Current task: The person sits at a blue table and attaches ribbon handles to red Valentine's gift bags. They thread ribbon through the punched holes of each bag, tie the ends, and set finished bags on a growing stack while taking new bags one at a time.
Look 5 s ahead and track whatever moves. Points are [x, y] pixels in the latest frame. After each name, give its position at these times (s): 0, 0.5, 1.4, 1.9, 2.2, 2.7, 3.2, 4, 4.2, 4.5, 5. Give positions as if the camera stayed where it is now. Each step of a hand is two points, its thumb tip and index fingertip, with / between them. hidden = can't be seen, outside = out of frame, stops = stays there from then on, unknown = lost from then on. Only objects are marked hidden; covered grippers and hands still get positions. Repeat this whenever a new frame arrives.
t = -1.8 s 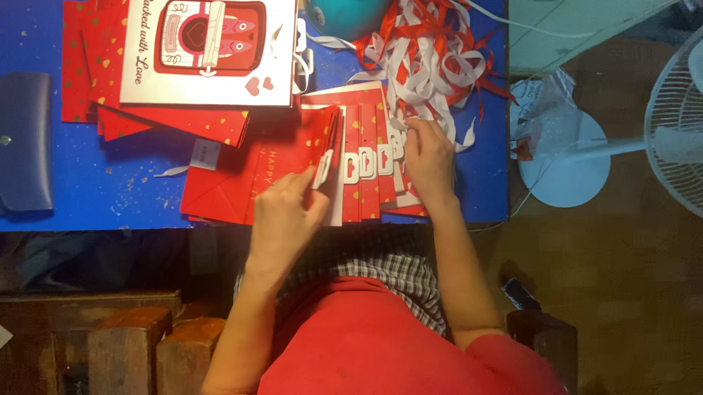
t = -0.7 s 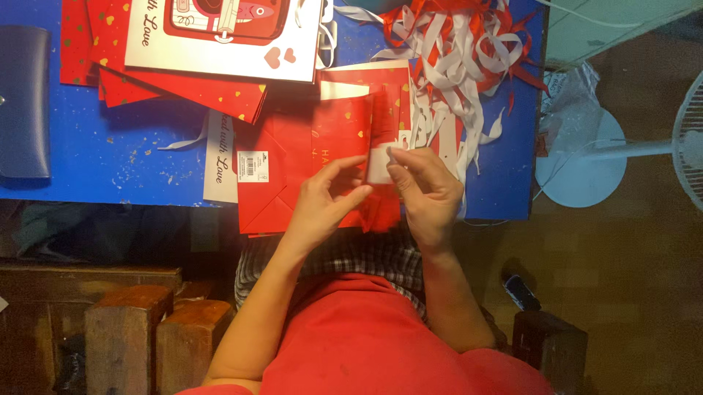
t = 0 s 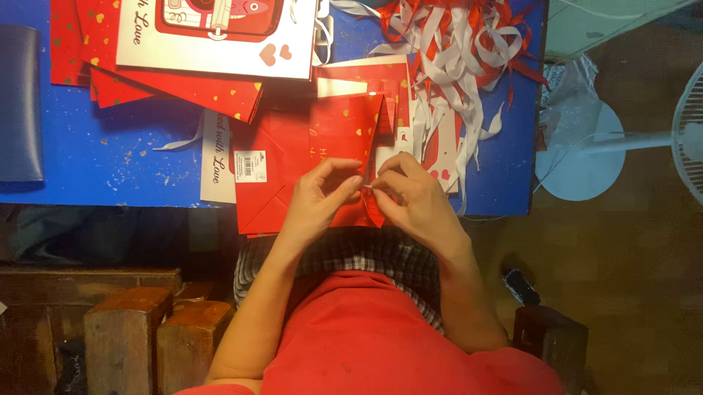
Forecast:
white ribbon: [368, 187] [367, 184] [357, 165] [330, 166] [308, 202] [288, 213] [347, 175] [361, 164] [357, 167] [360, 166] [367, 159]
left hand: [356, 179]/[360, 167] [364, 185]/[360, 182] [358, 179]/[356, 179] [337, 162]/[350, 153] [284, 155]/[302, 145] [240, 166]/[263, 152] [341, 136]/[356, 133] [353, 153]/[351, 182] [350, 153]/[347, 180] [354, 153]/[351, 182] [363, 144]/[363, 168]
right hand: [377, 193]/[378, 187] [376, 189]/[378, 181] [377, 188]/[376, 188] [377, 184]/[374, 184] [383, 181]/[368, 173] [377, 169]/[372, 153] [376, 167]/[378, 129] [376, 168]/[380, 124] [375, 167]/[382, 124] [375, 168]/[383, 124] [374, 168]/[377, 133]

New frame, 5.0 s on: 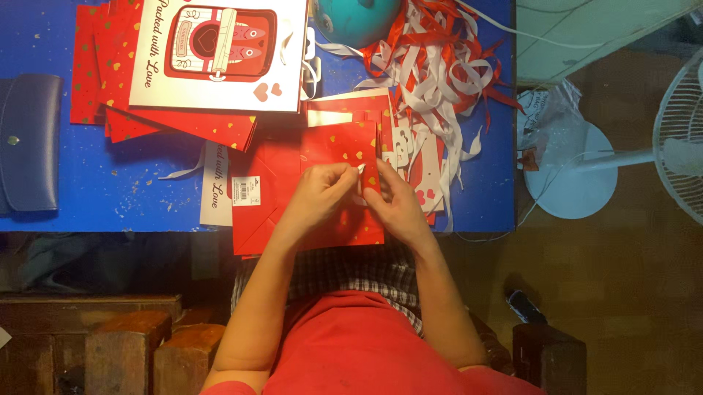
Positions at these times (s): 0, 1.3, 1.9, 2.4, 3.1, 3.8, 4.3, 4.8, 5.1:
red Valentine's gift bag with gold hearts: [306, 187] [306, 193] [305, 204] [306, 203] [297, 219] [301, 223] [300, 189] [294, 194] [287, 192]
white ribbon: [359, 183] [361, 187] [396, 182] [432, 188] [409, 205] [378, 228] [383, 220] [386, 215] [375, 202]
left hand: [355, 169]/[356, 191] [357, 180]/[357, 199] [347, 196]/[350, 186] [387, 227]/[366, 183] [335, 242]/[337, 189] [342, 251]/[363, 220] [352, 303]/[346, 301] [384, 217]/[359, 180] [348, 210]/[342, 183]
right hand: [367, 191]/[370, 159] [382, 175]/[385, 168] [431, 175]/[432, 173] [490, 175]/[485, 170] [337, 262]/[337, 260] [382, 226]/[385, 201] [387, 212]/[392, 224] [420, 191]/[415, 183] [423, 176]/[423, 166]

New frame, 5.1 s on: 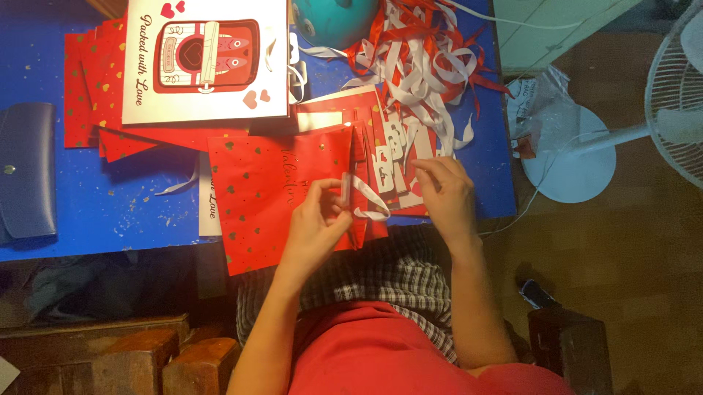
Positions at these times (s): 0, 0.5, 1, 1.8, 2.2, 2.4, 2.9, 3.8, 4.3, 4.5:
red Valentine's gift bag with gold hearts: [286, 200] [291, 198] [290, 200] [292, 204] [288, 204] [288, 204] [293, 203] [294, 204] [287, 201] [268, 198]
white ribbon: [373, 201] [381, 198] [382, 201] [381, 206] [366, 193] [367, 194] [373, 197] [373, 197] [364, 199] [355, 197]
red satin ribbon: hidden [391, 107] [400, 109] [451, 188] [445, 234] [445, 237] [446, 239] [342, 217] [309, 205] [294, 213]
left hand: [347, 211]/[339, 185] [356, 208]/[350, 197] [357, 208]/[352, 214] [356, 221]/[351, 223] [348, 223]/[345, 220] [348, 222]/[343, 227] [350, 225]/[352, 220] [320, 201]/[321, 205] [305, 201]/[316, 202] [283, 198]/[296, 199]
right hand: [419, 171]/[418, 161] [399, 115]/[392, 103] [403, 114]/[397, 110] [407, 198]/[399, 190] [360, 225]/[361, 219] [362, 226]/[363, 220] [365, 227]/[371, 219] [363, 228]/[364, 224] [362, 229]/[361, 225] [357, 229]/[353, 217]

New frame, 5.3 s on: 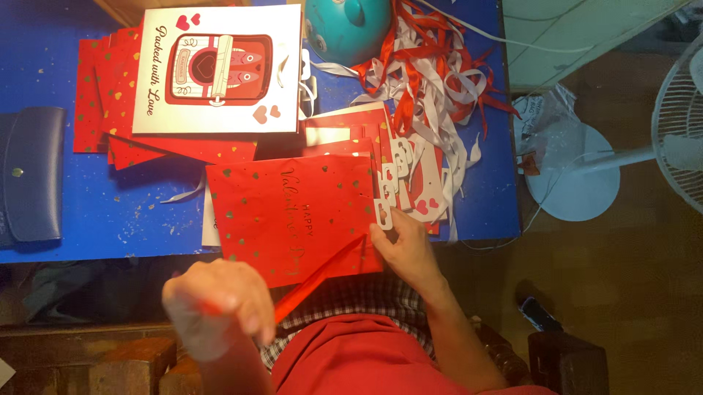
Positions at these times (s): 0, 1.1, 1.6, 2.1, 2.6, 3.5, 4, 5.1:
red Valentine's gift bag with gold hearts: [294, 221] [289, 237] [297, 238] [303, 240] [301, 240] [294, 242] [298, 235] [299, 245]
red satin ribbon: [308, 285] [337, 256] [341, 245] [357, 219] [389, 200] [378, 182] [351, 213] hidden
left hand: [219, 314]/[234, 302] [341, 210]/[336, 206] [346, 210]/[342, 212] [347, 212]/[345, 219] [347, 220]/[345, 219] [361, 238]/[352, 197] [341, 261]/[333, 211] [370, 263]/[355, 216]
right hand: [373, 226]/[381, 221] [366, 246]/[358, 203] [368, 220]/[357, 205] [399, 196]/[395, 192] [471, 185]/[466, 177] [382, 233]/[379, 203] [349, 266]/[336, 272] [380, 233]/[371, 204]

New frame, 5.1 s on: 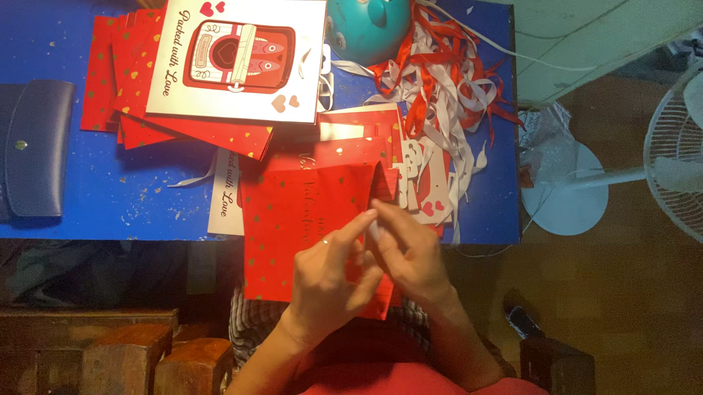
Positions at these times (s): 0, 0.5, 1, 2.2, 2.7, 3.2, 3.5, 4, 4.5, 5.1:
red Valentine's gift bag with gold hearts: [313, 236] [284, 242] [291, 242] [224, 49] [238, 80] stops
red satin ribbon: hidden [354, 210] hidden [294, 46] stops
red satin ribbon: hidden hidden hidden hidden [416, 114] [421, 115] [388, 159] [374, 203] [386, 219] [409, 201]
left hand: [375, 260]/[366, 211] [354, 262]/[353, 221] [380, 277]/[357, 244] [313, 127]/[288, 66] [400, 226]/[366, 168] [396, 218]/[366, 165] [364, 194]/[373, 181] [356, 200]/[367, 196] [357, 204]/[362, 196] [391, 224]/[383, 197]
right hand: [385, 231]/[378, 202] [416, 245]/[404, 220] [395, 270]/[391, 213] [303, 186]/[310, 140] [414, 165]/[413, 149] [398, 147]/[406, 124] [372, 208]/[372, 187] [383, 246]/[375, 241] [409, 221]/[410, 211] [404, 223]/[406, 212]

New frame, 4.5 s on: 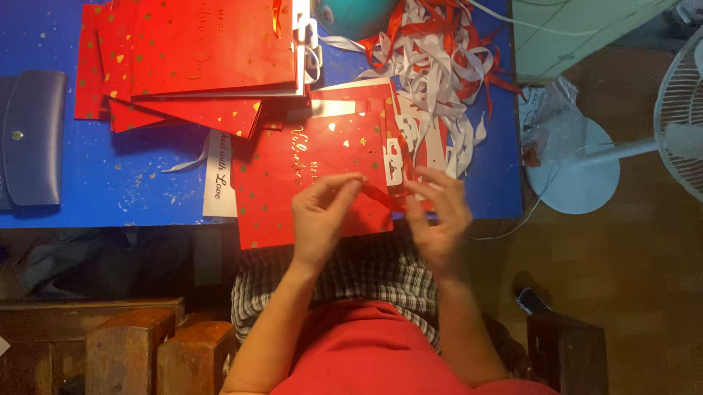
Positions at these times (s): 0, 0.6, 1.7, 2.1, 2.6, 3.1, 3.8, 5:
red Valentine's gift bag with gold hearts: [311, 179] [311, 179] [299, 185] stops
red satin ribbon: [384, 199] [407, 180] [407, 167] [411, 174] [414, 168] [413, 171] [414, 173] [340, 197]
left hand: [355, 185]/[359, 176] [389, 203]/[380, 176] [351, 212]/[346, 200] [353, 205]/[350, 198] [388, 191]/[381, 190] [385, 194]/[380, 191] [360, 224]/[351, 208] [320, 185]/[327, 183]
right hand: [408, 199]/[408, 189] [403, 202]/[405, 190] [376, 200]/[375, 194] [368, 207]/[372, 201] [373, 211]/[366, 196] [373, 212]/[366, 194] [371, 210]/[367, 199] [370, 206]/[371, 195]

